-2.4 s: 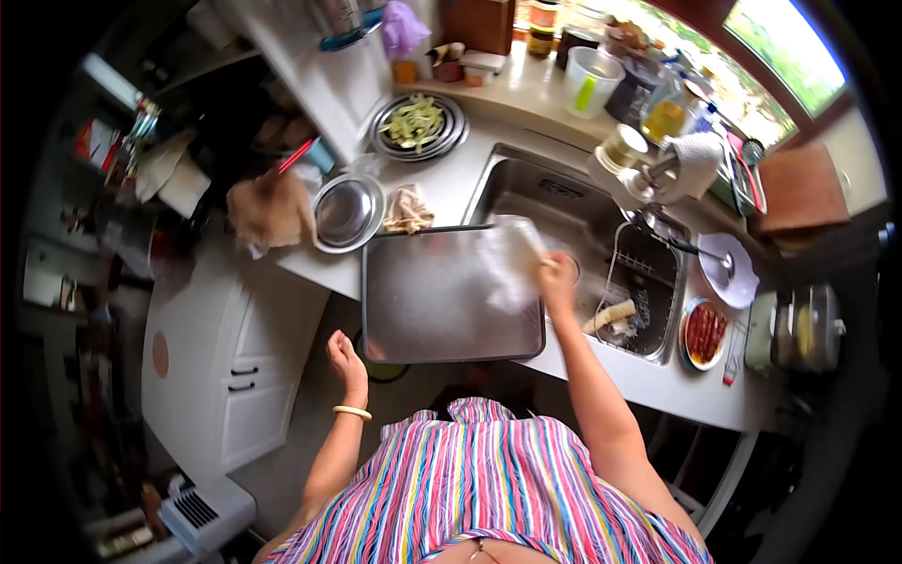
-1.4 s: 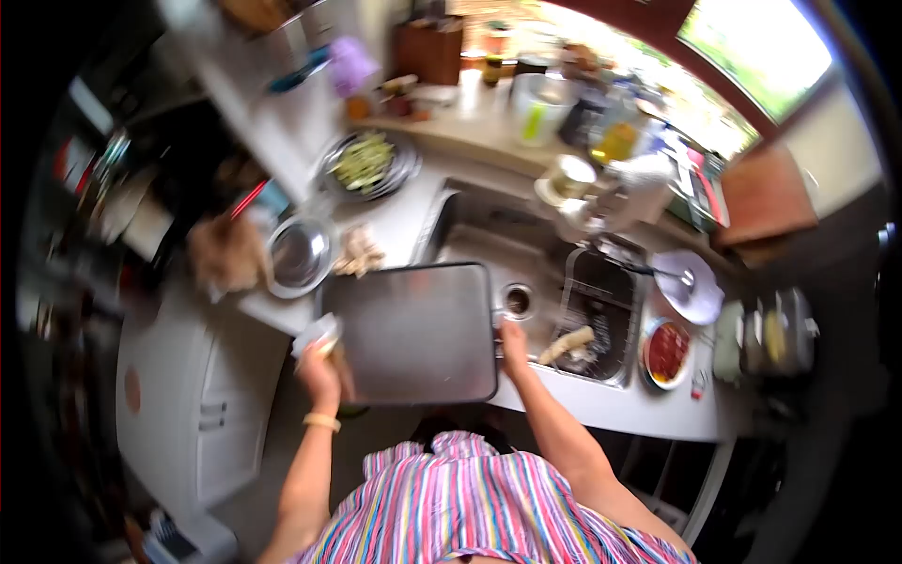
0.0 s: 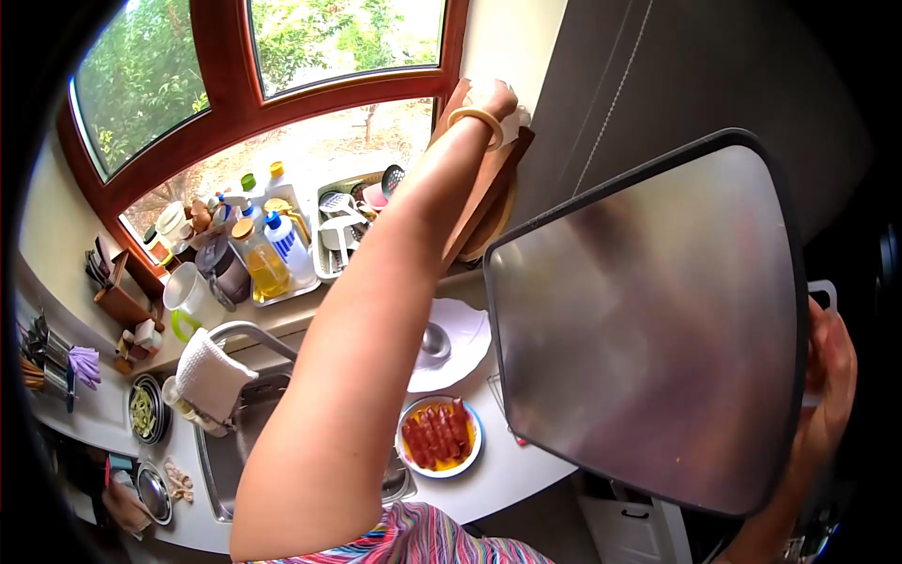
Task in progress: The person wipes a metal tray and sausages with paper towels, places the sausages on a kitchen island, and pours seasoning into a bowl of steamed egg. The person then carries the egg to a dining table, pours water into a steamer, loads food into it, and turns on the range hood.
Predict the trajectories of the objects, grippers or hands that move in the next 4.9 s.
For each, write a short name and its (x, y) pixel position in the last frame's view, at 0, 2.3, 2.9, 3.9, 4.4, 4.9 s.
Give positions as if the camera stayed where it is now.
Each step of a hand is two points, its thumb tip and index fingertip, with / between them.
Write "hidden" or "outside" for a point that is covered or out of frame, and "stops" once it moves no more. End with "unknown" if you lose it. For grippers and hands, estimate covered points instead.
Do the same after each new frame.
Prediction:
rectangular metal tray with dark rim: (648, 324) (479, 197) hidden hidden hidden hidden
stained white paper towel: (505, 113) hidden (427, 507) (505, 484) (502, 424) (480, 422)
rectangular wooden cutting board: (476, 176) (444, 191) (436, 264) stops
left hand: (508, 93)/(497, 95) (461, 90)/(471, 102) (427, 514)/(424, 505) (431, 496)/(436, 492) (386, 454)/(391, 454) (395, 453)/(392, 452)
right hand: (831, 324)/(804, 310) (479, 80)/(482, 84) (443, 499)/(458, 477) (513, 478)/(517, 474) (503, 424)/(508, 415) (473, 423)/(483, 412)

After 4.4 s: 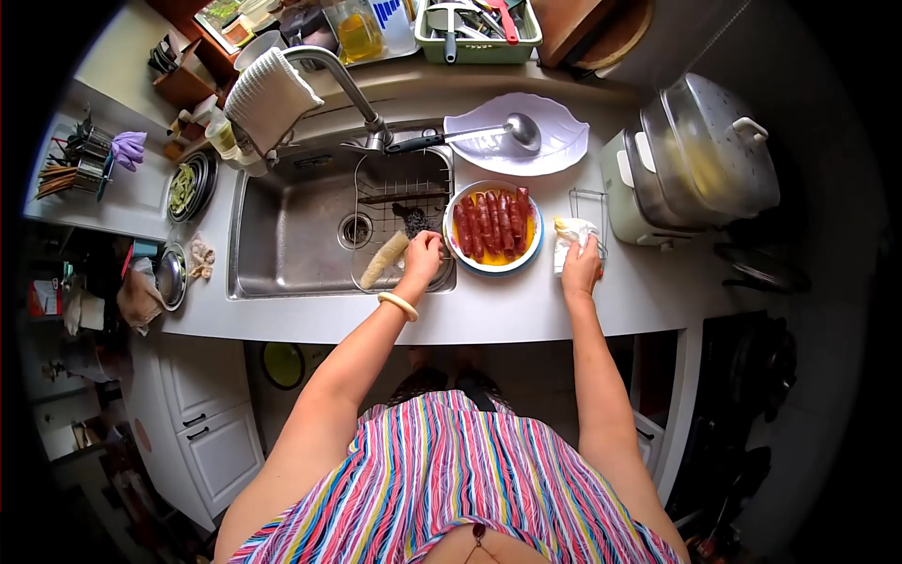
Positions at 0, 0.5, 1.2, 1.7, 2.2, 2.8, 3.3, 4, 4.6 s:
stained white paper towel: (572, 241) (550, 231) (554, 240) (544, 230) (386, 222) (328, 218) (348, 233) (314, 222) (314, 229)
white plate of sausages: (493, 226) (488, 224) (498, 228) (475, 233) (323, 249) (291, 231) (321, 234) stops
left hand: (436, 236)/(441, 239) (446, 234)/(443, 234) (457, 237)/(454, 233) (428, 250)/(434, 240) (285, 273)/(299, 258) (268, 242)/(274, 235) (301, 242)/(302, 236) (310, 261)/(314, 263) (304, 258)/(303, 258)
right hand: (574, 241)/(582, 235) (542, 227)/(556, 222) (549, 234)/(556, 228) (535, 232)/(544, 222) (378, 236)/(387, 222) (321, 225)/(329, 218) (344, 234)/(352, 227) (325, 229)/(317, 220) (321, 238)/(317, 229)

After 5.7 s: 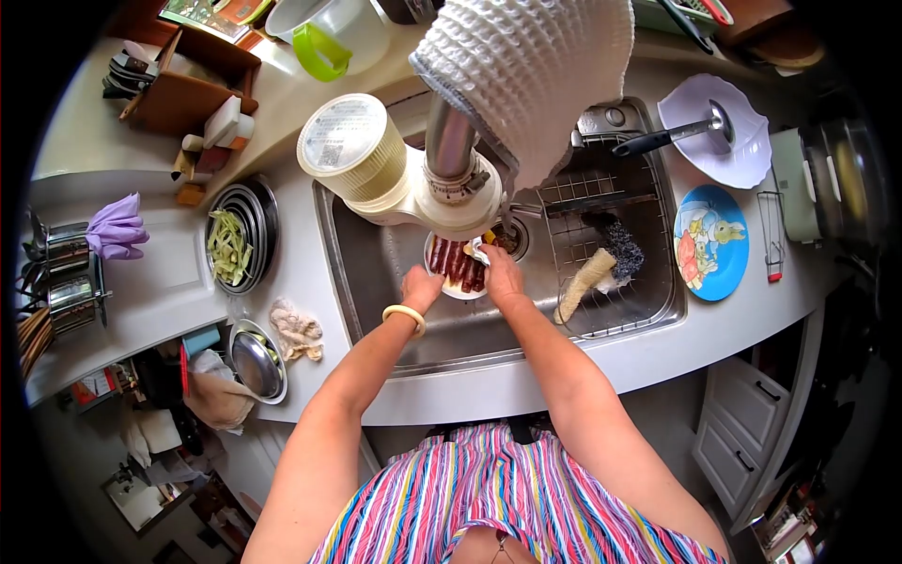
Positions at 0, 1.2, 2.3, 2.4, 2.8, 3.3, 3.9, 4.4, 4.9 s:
stained white paper towel: (481, 248) (466, 256) (475, 238) (463, 244) (472, 246) (498, 246) (490, 251) (577, 351) (591, 349)
left hand: (439, 278)/(426, 276) (421, 278)/(417, 285) (425, 281)/(428, 284) (432, 283)/(434, 284) (435, 280)/(430, 281) (453, 262)/(440, 259) (418, 248)/(404, 236) (544, 243)/(544, 230) (548, 245)/(553, 230)
right hand: (491, 266)/(484, 248) (480, 265)/(473, 248) (489, 259)/(484, 238) (481, 261)/(471, 241) (485, 267)/(478, 249) (500, 258)/(500, 245) (489, 268)/(485, 251) (581, 374)/(573, 351) unknown

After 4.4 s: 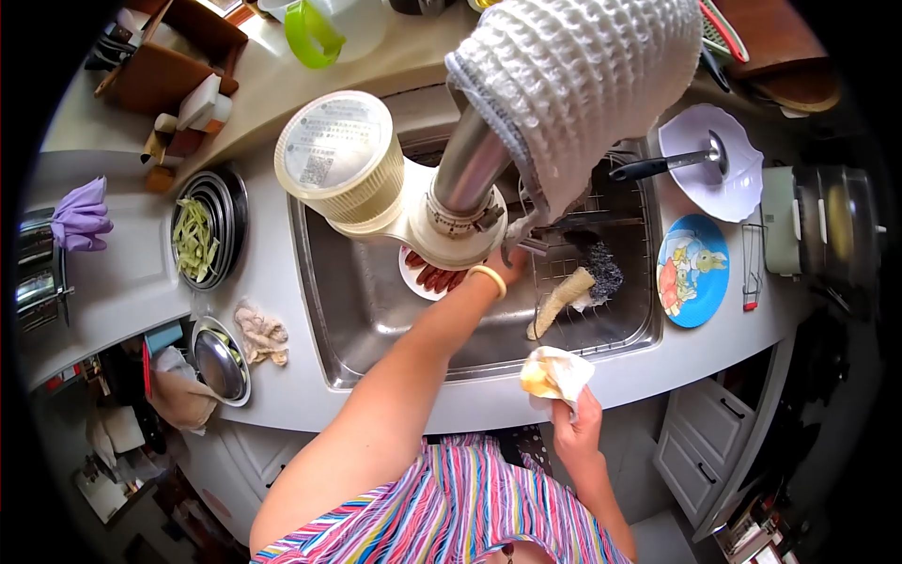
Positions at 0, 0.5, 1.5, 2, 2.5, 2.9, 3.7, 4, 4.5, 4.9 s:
stained white paper towel: (555, 376) (569, 374) (595, 370) (493, 307) (484, 281) (482, 258) (229, 448) (211, 497) (201, 490) (195, 502)
white plate of sausages: (434, 268) (434, 268) (434, 268) (434, 268) (432, 260) (388, 278) (242, 499) (226, 526) (213, 510) (214, 509)
left hand: (520, 253)/(521, 240) (526, 257)/(531, 242) (532, 215)/(533, 193) (399, 247)/(397, 239) (399, 239)/(408, 231) (341, 271)/(349, 259) (242, 511)/(241, 506) (232, 535)/(234, 533) (220, 522)/(221, 520) (216, 530)/(212, 527)

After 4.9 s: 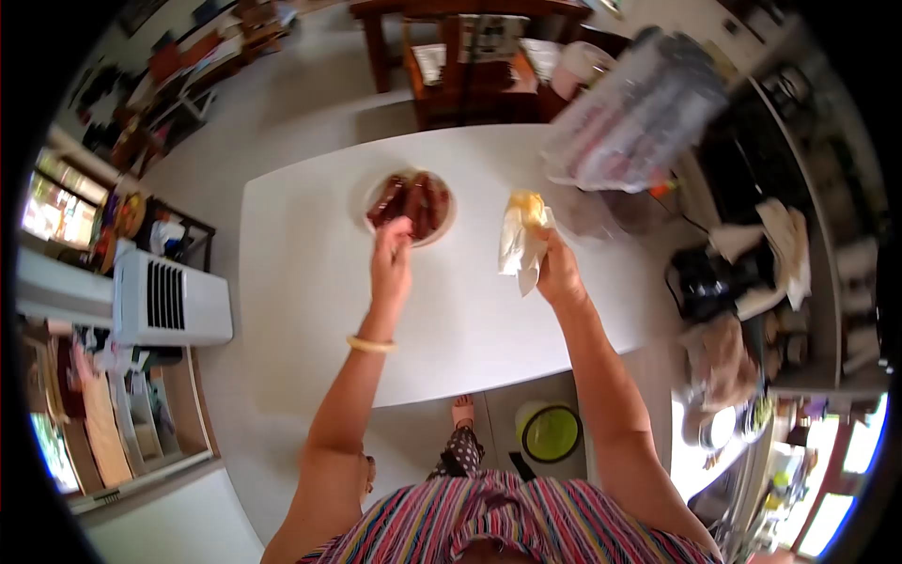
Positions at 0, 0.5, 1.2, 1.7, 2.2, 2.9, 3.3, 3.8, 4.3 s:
stained white paper towel: (524, 237) (645, 487) outside outside outside outside (715, 558) (708, 537) outside
blue rabbit-pattern plate: outside outside outside outside outside (707, 561) (708, 560) (710, 555) outside
left hand: (404, 237)/(407, 223) (637, 490)/(640, 477) outside outside outside (716, 556)/(710, 551) (710, 558)/(708, 553) (716, 551)/(708, 548) (699, 562)/(699, 559)
right hand: (542, 229)/(526, 225) (644, 499)/(641, 485) outside outside outside outside (707, 563)/(714, 560) (704, 542)/(710, 536) outside

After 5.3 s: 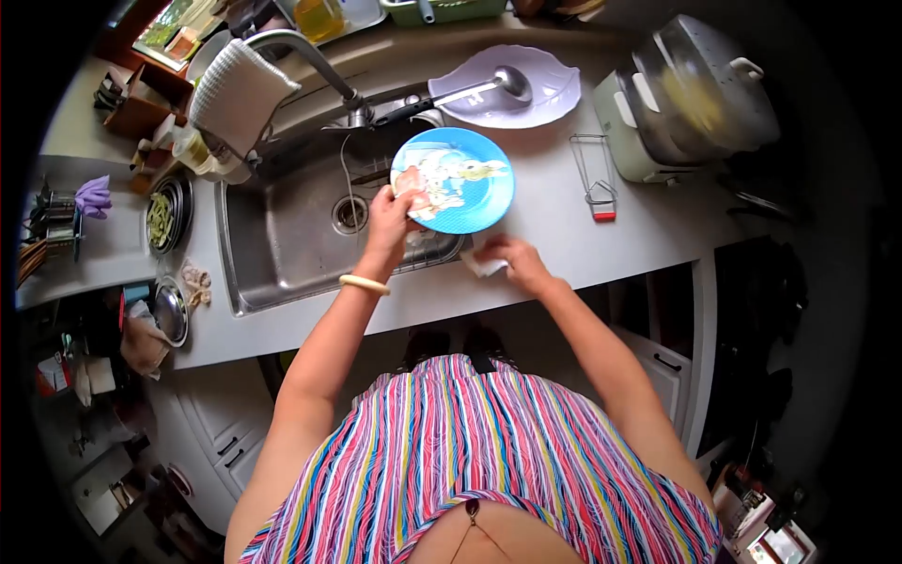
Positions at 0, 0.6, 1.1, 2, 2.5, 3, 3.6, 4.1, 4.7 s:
stained white paper towel: (483, 261) (608, 257) (636, 248) (420, 292) (305, 319) (227, 281) (187, 371) (223, 338) (212, 325)
blue rabbit-pattern plate: (452, 180) (527, 181) (527, 191) (515, 194) stops
wire dish gripper with red handle: (595, 178) (595, 178) (595, 178) (537, 221) (235, 338) (190, 361) (215, 387) (322, 356) (413, 385)
left hand: (413, 193)/(416, 187) (490, 183)/(488, 187) (491, 196)/(475, 185) (549, 290)/(555, 266) (219, 366)/(207, 347) (178, 392)/(179, 376) (190, 396)/(196, 382) (218, 334)/(217, 327) (342, 350)/(336, 336)
right hand: (508, 259)/(483, 256) (615, 269)/(611, 259) (641, 257)/(645, 240) (549, 275)/(559, 258) (313, 320)/(300, 301) (229, 287)/(229, 285) (193, 380)/(189, 365) (293, 342)/(296, 337) (413, 378)/(413, 375)

